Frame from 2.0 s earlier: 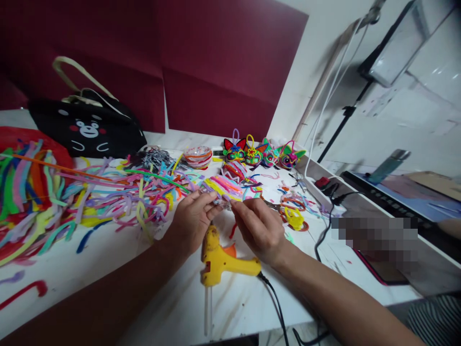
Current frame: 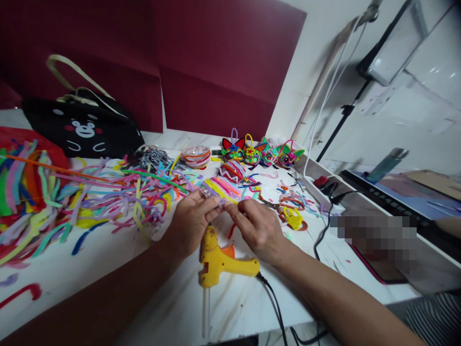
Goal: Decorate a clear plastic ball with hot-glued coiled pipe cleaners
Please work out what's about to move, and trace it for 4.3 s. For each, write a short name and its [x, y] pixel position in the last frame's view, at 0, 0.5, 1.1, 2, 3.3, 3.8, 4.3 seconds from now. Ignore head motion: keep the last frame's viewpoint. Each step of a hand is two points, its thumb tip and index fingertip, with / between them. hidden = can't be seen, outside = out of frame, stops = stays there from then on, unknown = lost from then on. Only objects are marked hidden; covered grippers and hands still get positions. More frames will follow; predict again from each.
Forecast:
left hand: [222, 197]/[222, 189] [227, 200]/[222, 190] [229, 202]/[222, 191] [227, 199]/[221, 194] [235, 204]/[232, 196] [227, 197]/[225, 192] [228, 198]/[220, 200]
right hand: [236, 217]/[226, 207] [235, 213]/[231, 212] [230, 210]/[241, 206] [231, 210]/[242, 202] [227, 208]/[239, 192] [231, 210]/[243, 196] [231, 210]/[237, 215]

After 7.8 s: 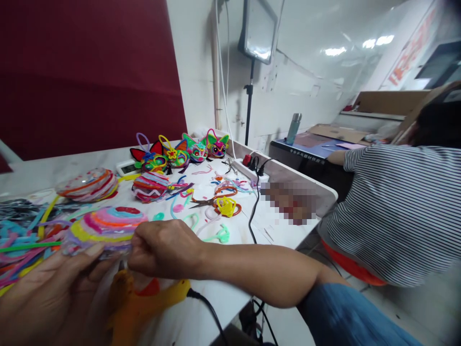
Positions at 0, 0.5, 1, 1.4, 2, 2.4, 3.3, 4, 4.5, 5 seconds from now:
striped pipe-cleaner dome: [107, 229] [107, 228] [101, 233] [98, 232] [103, 227] [102, 230] [104, 232] [109, 229] [105, 230] [100, 236]
right hand: [128, 257]/[137, 250] [130, 254]/[139, 249] [134, 250]/[136, 247] [125, 247]/[134, 246] [122, 254]/[131, 241] [127, 247]/[134, 246] [126, 246]/[141, 222] [116, 254]/[126, 209] [114, 254]/[130, 210] [108, 259]/[126, 216]

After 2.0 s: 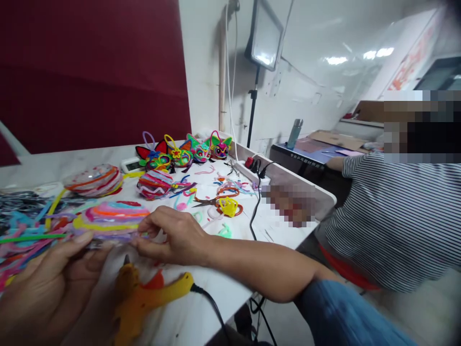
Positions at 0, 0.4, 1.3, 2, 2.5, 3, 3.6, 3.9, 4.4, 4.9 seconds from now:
right hand: [129, 247]/[137, 235] [134, 240]/[140, 240] [133, 239]/[147, 217] [125, 246]/[134, 204] [122, 247]/[137, 206] [118, 251]/[133, 211] [120, 248]/[138, 210] [117, 251]/[137, 212] [126, 248]/[139, 211] [130, 248]/[140, 210]

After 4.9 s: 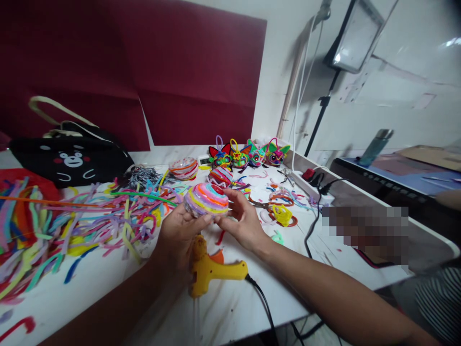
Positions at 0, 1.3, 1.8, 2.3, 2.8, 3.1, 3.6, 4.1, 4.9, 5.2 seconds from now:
striped pipe-cleaner dome: [207, 201] [207, 200] [207, 199] [208, 199] [205, 197] [194, 189] [187, 182] [179, 178] [195, 190] [197, 194]
left hand: [217, 215]/[212, 194] [216, 214]/[211, 191] [213, 213]/[210, 191] [214, 218]/[208, 195] [207, 211]/[204, 190] [189, 198]/[187, 185] [181, 197]/[176, 180] [174, 195]/[169, 180] [183, 199]/[186, 184] [180, 203]/[187, 188]
right hand: [214, 220]/[221, 194] [215, 220]/[222, 192] [216, 220]/[222, 191] [216, 220]/[222, 193] [212, 216]/[222, 191] [222, 203]/[227, 190] [233, 198]/[229, 201] [228, 189]/[225, 172] [212, 183]/[208, 168] [189, 167]/[184, 166]

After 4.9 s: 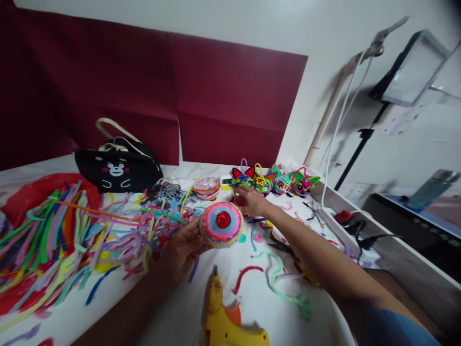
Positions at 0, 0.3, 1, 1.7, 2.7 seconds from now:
striped pipe-cleaner dome: [221, 224] [223, 231] [228, 237] [234, 248] [195, 211]
clear plastic ball with orange loop: [207, 185] [205, 186] [215, 176] [240, 195] [293, 232]
blue and pink pipe-cleaner coil: hidden hidden [209, 175] [229, 185] [283, 219]
left hand: [209, 234]/[213, 214] [207, 241]/[214, 220] [210, 248]/[219, 222] [214, 255]/[226, 227] [183, 220]/[186, 203]
right hand: [235, 209]/[233, 192] [215, 189]/[209, 187] [217, 178]/[218, 175] [249, 189]/[256, 189] [317, 237]/[316, 230]

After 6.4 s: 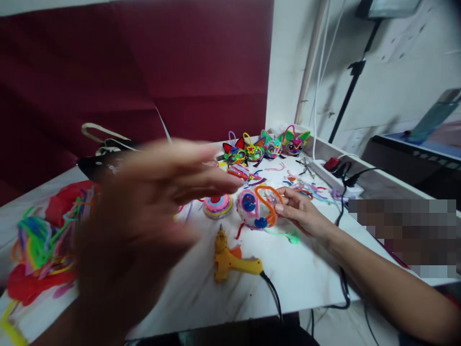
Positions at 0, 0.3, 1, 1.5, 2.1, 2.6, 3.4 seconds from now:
clear plastic ball with orange loop: [258, 207] [253, 214] [233, 211] [234, 207] [242, 202] [235, 212] [236, 205]
blue and pink pipe-cleaner coil: [249, 202] [240, 212] [215, 218] [212, 224] [191, 216] stops
right hand: [274, 208]/[273, 200] [267, 217]/[268, 209] [240, 217]/[247, 208] [239, 207]/[250, 205] [250, 199]/[256, 195] [247, 204]/[247, 200] [245, 211]/[247, 202]

